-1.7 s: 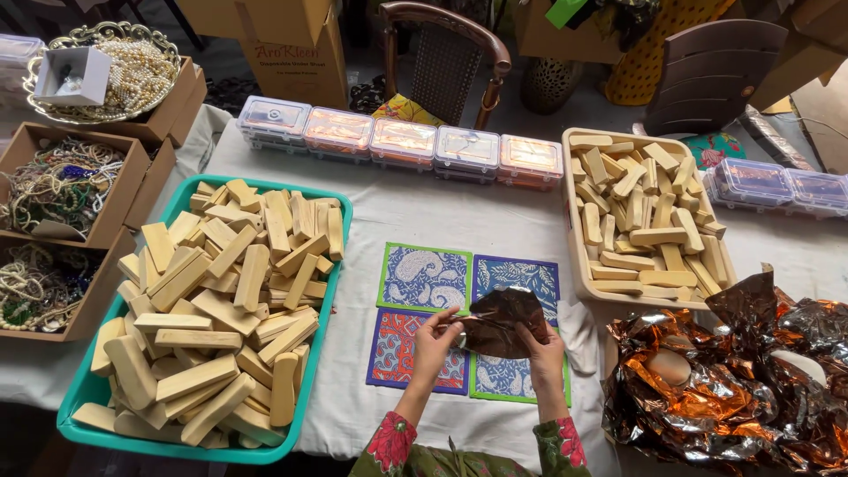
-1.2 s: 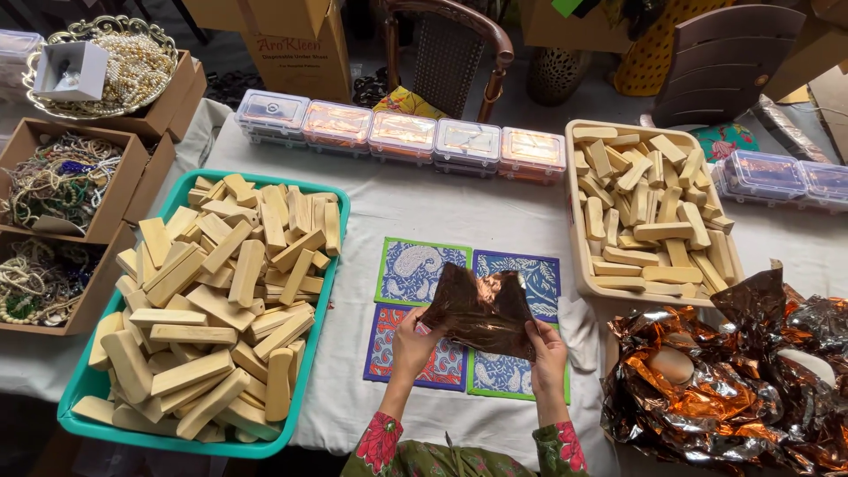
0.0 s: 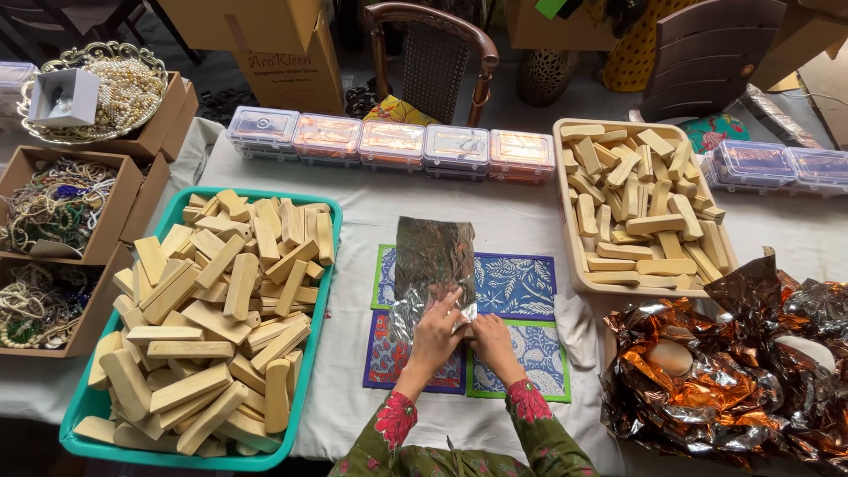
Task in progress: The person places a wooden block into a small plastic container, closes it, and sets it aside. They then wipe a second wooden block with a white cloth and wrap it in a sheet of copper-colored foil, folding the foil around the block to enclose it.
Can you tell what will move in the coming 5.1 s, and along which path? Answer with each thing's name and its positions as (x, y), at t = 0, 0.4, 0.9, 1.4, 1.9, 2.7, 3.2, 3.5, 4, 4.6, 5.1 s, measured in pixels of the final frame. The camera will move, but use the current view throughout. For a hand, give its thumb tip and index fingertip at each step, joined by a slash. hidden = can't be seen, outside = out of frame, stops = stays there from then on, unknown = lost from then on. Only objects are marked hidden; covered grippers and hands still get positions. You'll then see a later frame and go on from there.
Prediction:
copper and silver foil sheet: (433, 276) (449, 312) (460, 292) (467, 288) (474, 290) stops
small stack of pale wooden blocks: hidden (508, 311) (475, 309) (467, 311) (470, 319) (470, 329) (473, 341) (472, 335) (474, 329) stops
left hand: (464, 324)/(459, 317) (485, 355)/(480, 343) (508, 388)/(501, 345) (446, 356)/(437, 326) (459, 352)/(444, 317) (458, 345)/(443, 309) (469, 350)/(459, 327) (452, 347)/(453, 319) (456, 352)/(436, 307) (454, 337)/(454, 298) (458, 353)/(438, 311)
right hand: (471, 342)/(467, 321) (505, 328)/(522, 304) (480, 326)/(484, 299) (476, 325)/(477, 297) (481, 332)/(477, 306) (480, 342)/(473, 316) (487, 345)/(475, 324) (487, 353)/(482, 322) (489, 345)/(489, 316) stops

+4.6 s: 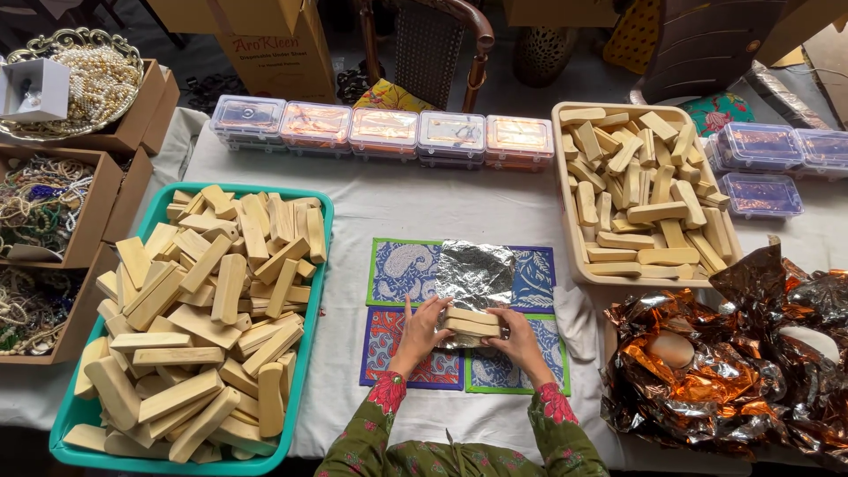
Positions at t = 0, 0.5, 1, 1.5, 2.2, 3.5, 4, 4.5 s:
copper and silver foil sheet: (476, 284) (476, 284) (476, 284) (471, 290) (471, 286) (471, 301) (466, 302) (465, 296)
left hand: (451, 333)/(451, 294) (456, 348)/(434, 308) (456, 336)/(446, 306) (456, 338)/(446, 310) (475, 361)/(468, 316) (459, 328)/(464, 318) (450, 328)/(442, 302) (474, 322)/(468, 290)

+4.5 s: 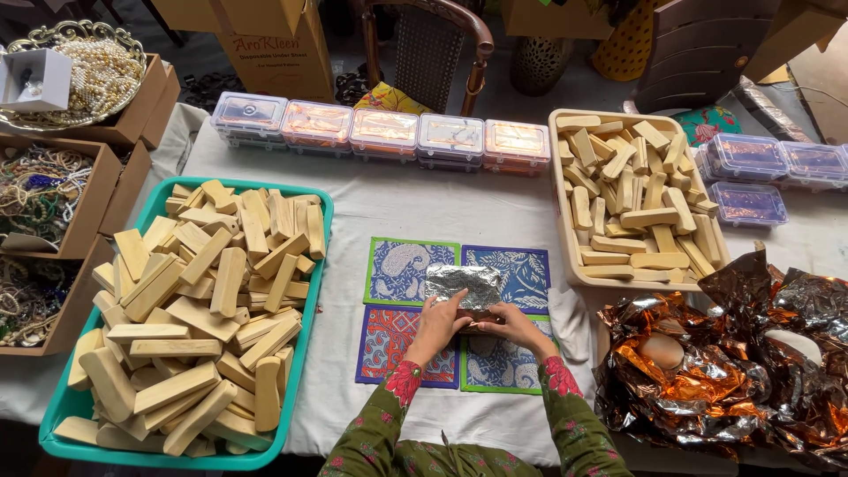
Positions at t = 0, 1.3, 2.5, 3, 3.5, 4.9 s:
left hand: (471, 320)/(466, 289) (468, 325)/(466, 311) (460, 343)/(461, 316) (461, 343)/(465, 318) (452, 335)/(462, 312) (451, 335)/(441, 309)
right hand: (479, 326)/(487, 322) (493, 328)/(507, 298) (490, 337)/(485, 315) (485, 341)/(483, 319) (477, 341)/(471, 307) (479, 337)/(472, 308)

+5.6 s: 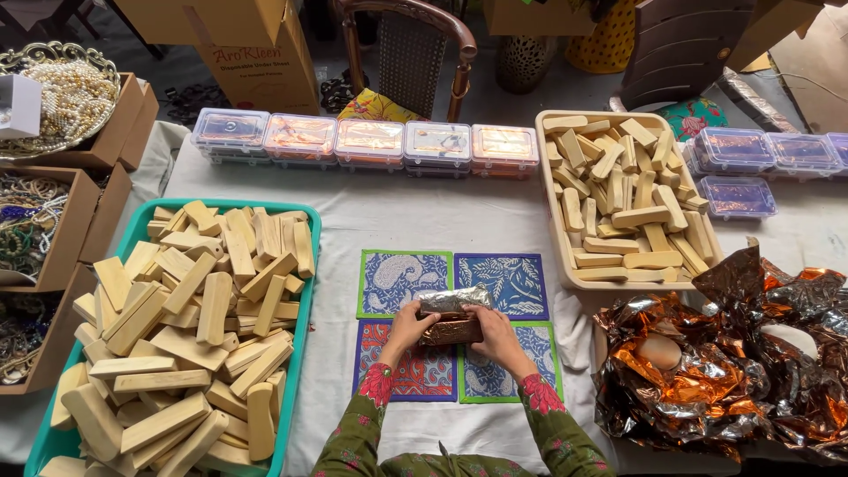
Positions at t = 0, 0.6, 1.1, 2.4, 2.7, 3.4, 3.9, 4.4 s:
copper and silver foil sheet: (450, 318) (455, 322) (462, 330) (465, 331) (466, 331) (471, 332) (468, 334) (464, 334)
left hand: (439, 315)/(428, 309) (449, 328)/(443, 316) (448, 330)/(446, 320) (453, 328)/(456, 324) (455, 344)/(456, 320) (448, 349)/(455, 325) stops
right hand: (473, 343)/(466, 307) (465, 347)/(469, 307) (484, 328)/(479, 320) (481, 336)/(478, 323) (480, 332)/(477, 321) (496, 321)/(503, 312) (491, 328)/(478, 314) (474, 350)/(472, 317)

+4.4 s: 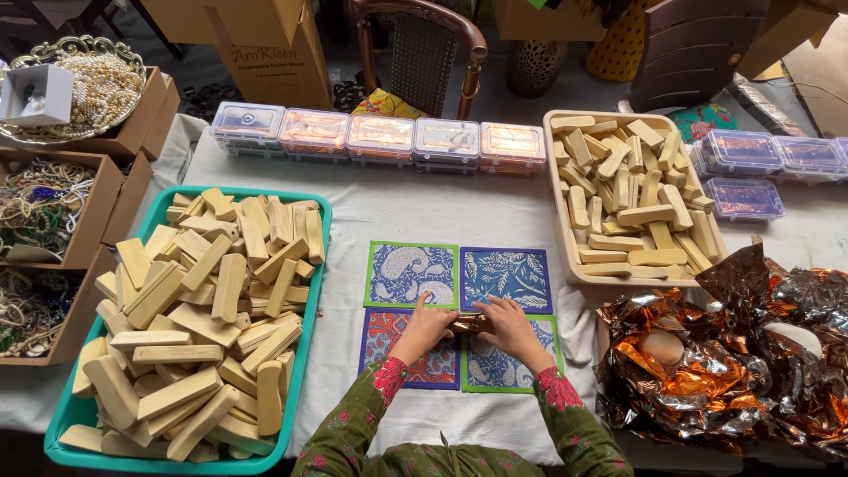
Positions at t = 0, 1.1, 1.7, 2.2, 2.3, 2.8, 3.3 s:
copper and silver foil sheet: (468, 322) (408, 258) (394, 249) (396, 244) (387, 251) stops
left hand: (451, 337)/(459, 314) (395, 270)/(392, 257) (376, 250)/(377, 247) (393, 251)/(367, 231) (428, 281)/(405, 253) (480, 359)/(469, 320) (479, 359)/(469, 322)
right hand: (477, 336)/(476, 304) (498, 336)/(504, 325) (496, 333)/(503, 323) (497, 332)/(504, 323) (497, 333)/(504, 324) (497, 334)/(504, 324) (541, 319)/(562, 307)

